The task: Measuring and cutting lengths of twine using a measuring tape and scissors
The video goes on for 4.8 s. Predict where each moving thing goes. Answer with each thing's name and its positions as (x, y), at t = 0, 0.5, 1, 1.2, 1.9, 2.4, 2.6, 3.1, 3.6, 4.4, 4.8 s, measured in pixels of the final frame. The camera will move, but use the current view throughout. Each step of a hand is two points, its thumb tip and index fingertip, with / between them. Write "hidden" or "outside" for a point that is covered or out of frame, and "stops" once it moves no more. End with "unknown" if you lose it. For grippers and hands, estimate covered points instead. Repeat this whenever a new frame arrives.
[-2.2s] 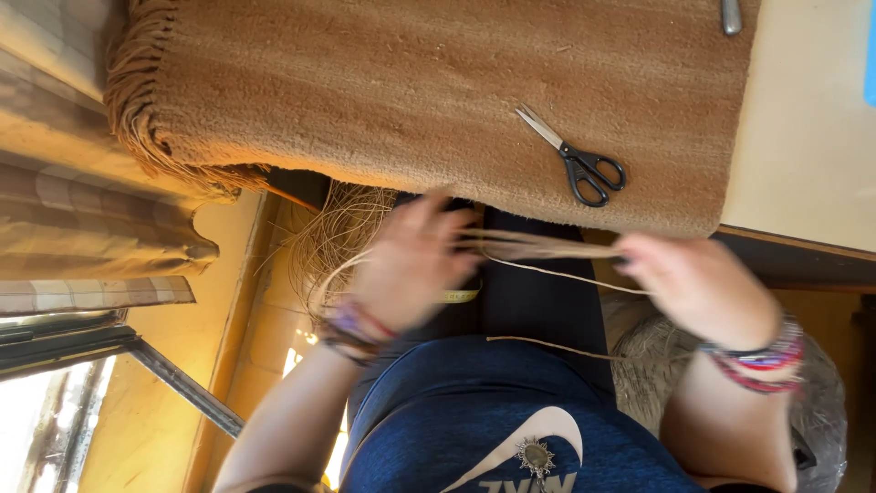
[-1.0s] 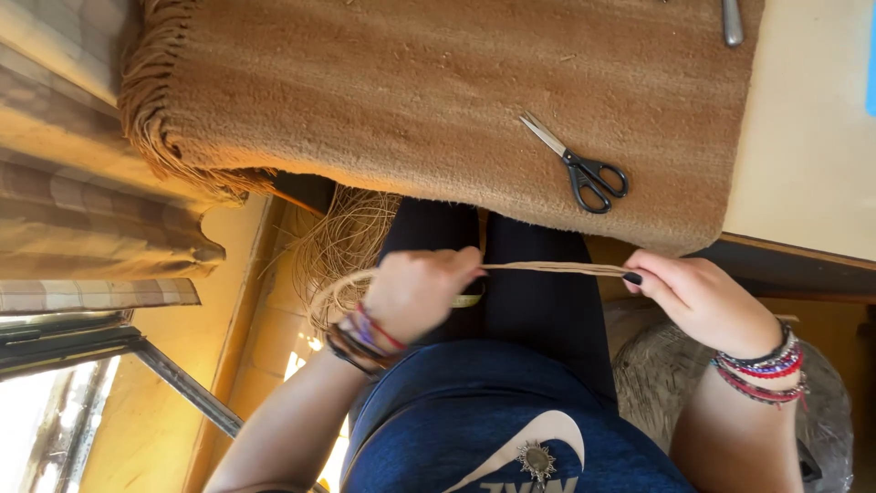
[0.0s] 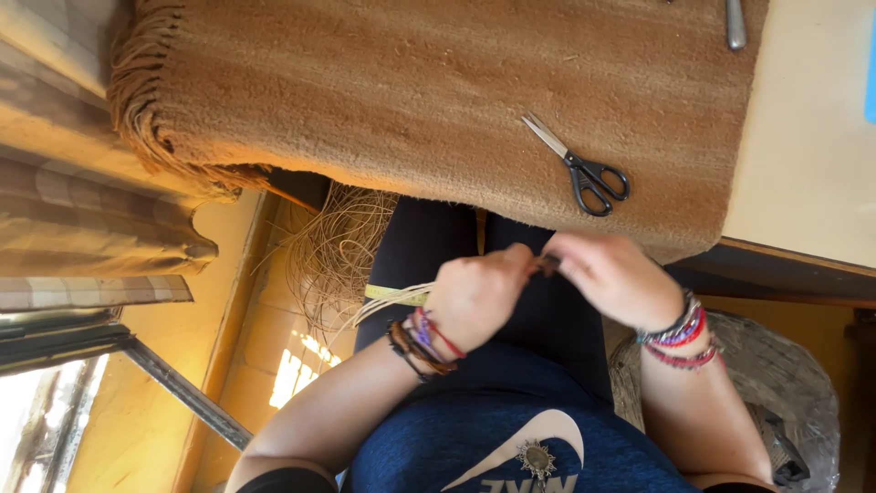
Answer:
black-handled scissors: (576, 163) (585, 183) (536, 267) (526, 255) (519, 250) (571, 163) stops
bundle of tan twine lengths: (537, 266) (471, 225) (478, 225) (494, 241) (488, 236) (484, 230) (491, 230) (503, 243) (504, 241) (509, 220) (515, 223)
left hand: (524, 266)/(522, 266) (460, 236)/(464, 244) (468, 239)/(476, 249) (481, 252)/(489, 263) (485, 249)/(497, 276) (480, 243)/(485, 272) (485, 248)/(492, 274) (496, 254)/(505, 281) (497, 253)/(508, 278) (511, 230)/(537, 224) (522, 233)/(547, 241)
right hand: (556, 261)/(539, 242) (607, 210)/(615, 195) (538, 316)/(520, 284) (525, 296)/(507, 278) (521, 278)/(510, 294) (576, 198)/(560, 171) (537, 241)/(518, 230) (534, 241)/(514, 220) (527, 251)/(520, 223) (531, 246)/(545, 241) (525, 249)/(545, 244)

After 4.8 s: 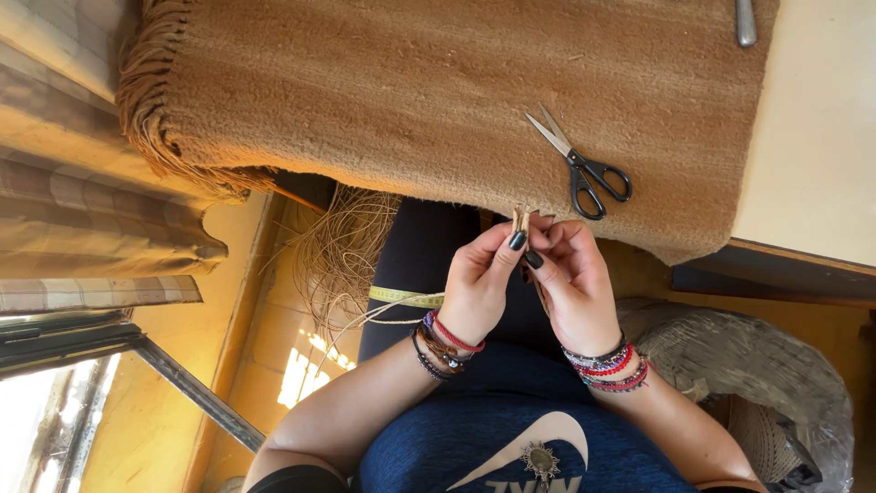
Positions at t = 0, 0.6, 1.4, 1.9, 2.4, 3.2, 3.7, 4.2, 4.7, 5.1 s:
bundle of tan twine lengths: (520, 223) (512, 220) (550, 291) (539, 254) (557, 277) (552, 263) (568, 291) (551, 251) (561, 255) (566, 284)
left hand: (527, 234)/(552, 241) (508, 209)/(526, 230) (558, 303)/(561, 240) (428, 245)/(416, 241) (509, 284)/(505, 277) (447, 257)/(431, 270) (583, 304)/(560, 283) (440, 250)/(430, 246) (458, 256)/(450, 260) (546, 311)/(546, 238)
right hand: (530, 250)/(550, 244) (534, 259)/(523, 278) (566, 285)/(557, 284) (677, 285)/(656, 267) (618, 293)/(615, 293) (670, 291)/(657, 287) (578, 294)/(588, 297) (685, 290)/(670, 272) (683, 288)/(669, 274) (615, 294)/(616, 294)

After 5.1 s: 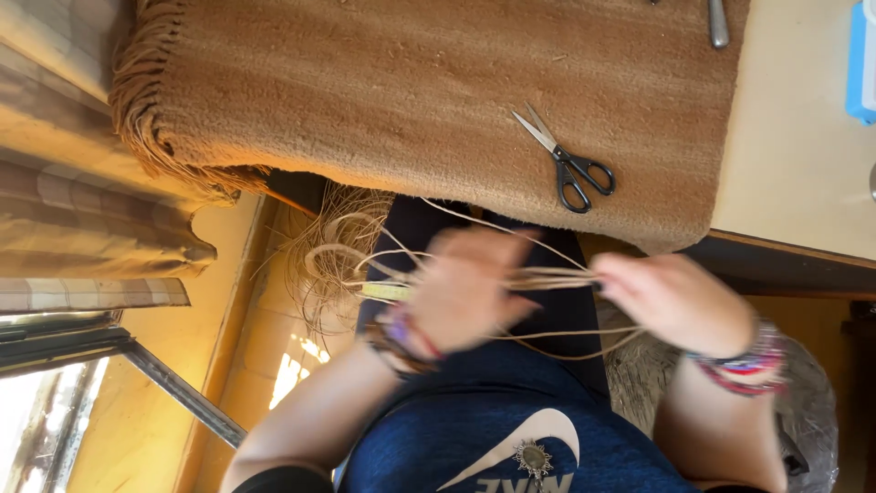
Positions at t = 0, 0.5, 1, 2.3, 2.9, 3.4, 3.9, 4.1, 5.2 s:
bundle of tan twine lengths: (554, 278) (539, 239) (559, 264) (563, 277) (558, 272) (555, 261) (554, 243) (546, 249) (550, 251)
left hand: (535, 304)/(534, 233) (425, 229)/(402, 239) (490, 270)/(487, 271) (541, 289)/(526, 290) (564, 291)/(540, 280) (473, 270)/(456, 274) (430, 236)/(414, 238) (467, 260)/(447, 262) (448, 257)/(445, 254)
right hand: (602, 287)/(603, 288) (672, 277)/(675, 292) (636, 283)/(622, 274) (595, 288)/(594, 286) (566, 284)/(575, 285) (649, 284)/(638, 267) (696, 279)/(682, 282) (649, 284)/(642, 271) (658, 275)/(652, 275)

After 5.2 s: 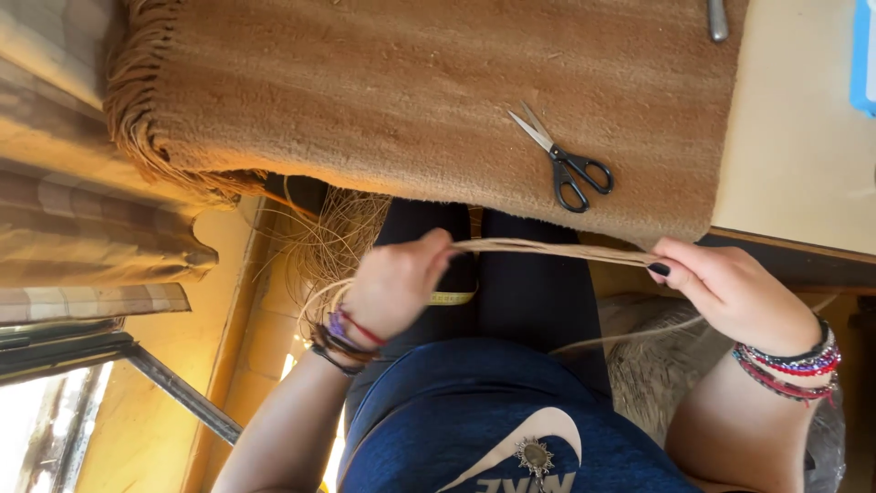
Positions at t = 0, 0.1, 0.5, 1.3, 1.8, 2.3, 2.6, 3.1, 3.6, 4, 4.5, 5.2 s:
black-handled scissors: (561, 157) (561, 157) (561, 157) (561, 157) (562, 157) (591, 211) (546, 251) (534, 236) (549, 251) (578, 166) (579, 125) (579, 125)
bundle of tan twine lengths: (550, 249) (544, 240) (551, 275) (534, 276) (501, 238) (433, 202) (460, 215) (480, 237) (507, 241) (498, 211) (485, 211) hidden
single strand of tan twine: hidden hidden hidden hidden hidden hidden hidden hidden hidden (570, 242) (509, 243) (444, 286)
left hand: (447, 257)/(444, 254) (445, 251)/(433, 251) (512, 278)/(509, 275) (501, 285)/(494, 279) (487, 254)/(488, 250) (422, 218)/(432, 222) (446, 231)/(456, 239) (467, 254)/(473, 257) (492, 263)/(491, 294) (483, 235)/(482, 266) (475, 232)/(475, 265) (390, 270)/(391, 256)
right hand: (661, 273)/(655, 272) (653, 268)/(648, 262) (601, 281)/(575, 262) (576, 282)/(573, 280) (586, 196)/(590, 153) (578, 260)/(600, 257) (554, 295)/(527, 275) (541, 277)/(516, 258) (573, 280)/(533, 283) (587, 210)/(600, 171) (518, 247)/(504, 251) (474, 280)/(462, 282)

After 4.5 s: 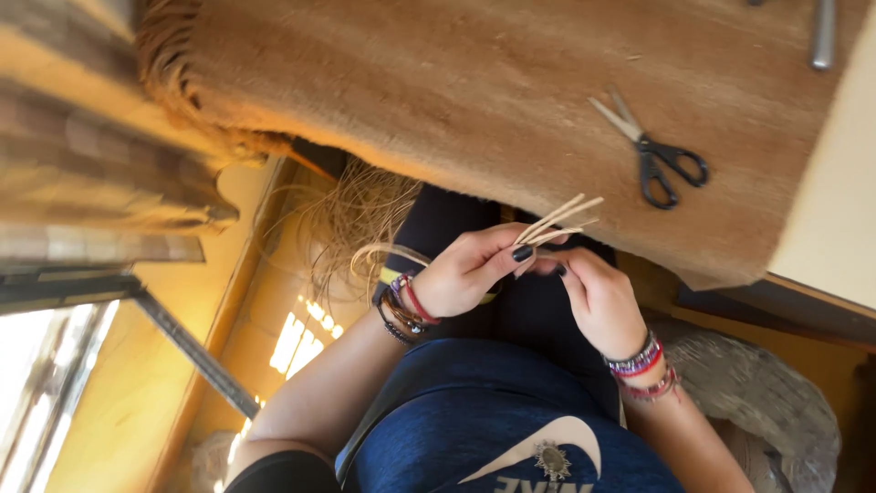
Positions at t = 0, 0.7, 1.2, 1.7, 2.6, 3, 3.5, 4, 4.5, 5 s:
yellow measuring tape: (390, 277) (390, 277) (462, 315) (473, 307) (499, 297) (487, 303) (509, 282) (513, 276) (493, 257) (498, 293)
single strand of tan twine: (550, 256) (474, 287) (481, 257) (498, 254) (552, 256) (521, 250) (516, 260) (520, 271) (494, 250) (495, 283)
left hand: (530, 248)/(522, 282) (417, 259)/(421, 244) (490, 322)/(485, 307) (510, 314)/(515, 310) (430, 280)/(423, 291) (455, 294)/(454, 278) (498, 265)/(502, 254) (499, 257)/(500, 248) (404, 185)/(407, 186) (469, 253)/(468, 216)
right hand: (560, 262)/(544, 264) (507, 287)/(494, 287) (513, 277)/(498, 272) (529, 277)/(516, 279) (570, 275)/(569, 272) (542, 280)/(530, 282) (540, 283)/(532, 291) (539, 283)/(530, 285) (576, 301)/(564, 297) (557, 318)/(548, 315)

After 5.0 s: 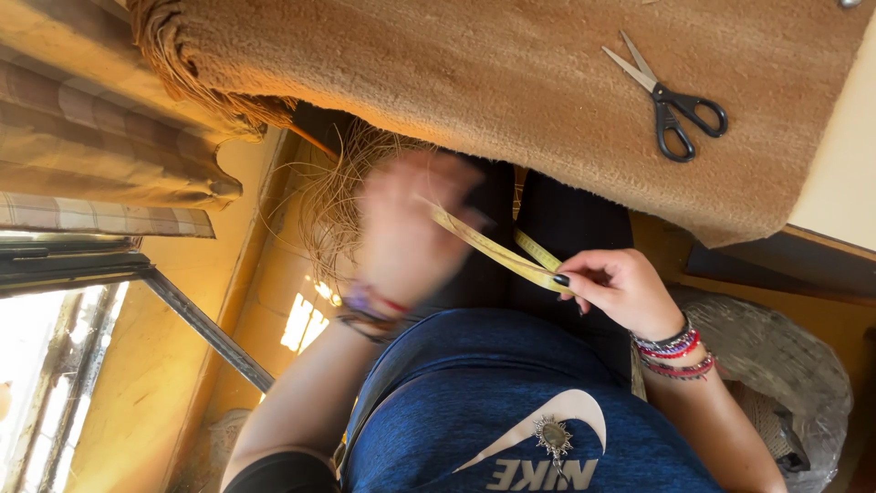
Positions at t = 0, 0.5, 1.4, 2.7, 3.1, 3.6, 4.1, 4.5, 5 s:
yellow measuring tape: (504, 256) (533, 259) (540, 267) (536, 265) (574, 283) (565, 275) (555, 275) (545, 272) (529, 263)
single strand of tan twine: (501, 249) (533, 254) (540, 260) (520, 245) (425, 274) (566, 268) (556, 268) (546, 264) (530, 256)
left hand: (473, 217)/(471, 178) (457, 230)/(459, 236) (481, 247)/(479, 251) (443, 234)/(441, 229) (567, 278)/(556, 280) (497, 254)/(491, 261) (474, 251)/(465, 260) (469, 249)/(458, 259) (457, 248)/(438, 264)
right hand: (564, 282)/(555, 279) (613, 281)/(598, 274) (612, 279)/(599, 273) (636, 283)/(625, 279) (598, 283)/(587, 278) (638, 285)/(621, 276) (640, 288)/(622, 279) (629, 286)/(615, 276) (605, 269)/(598, 261)

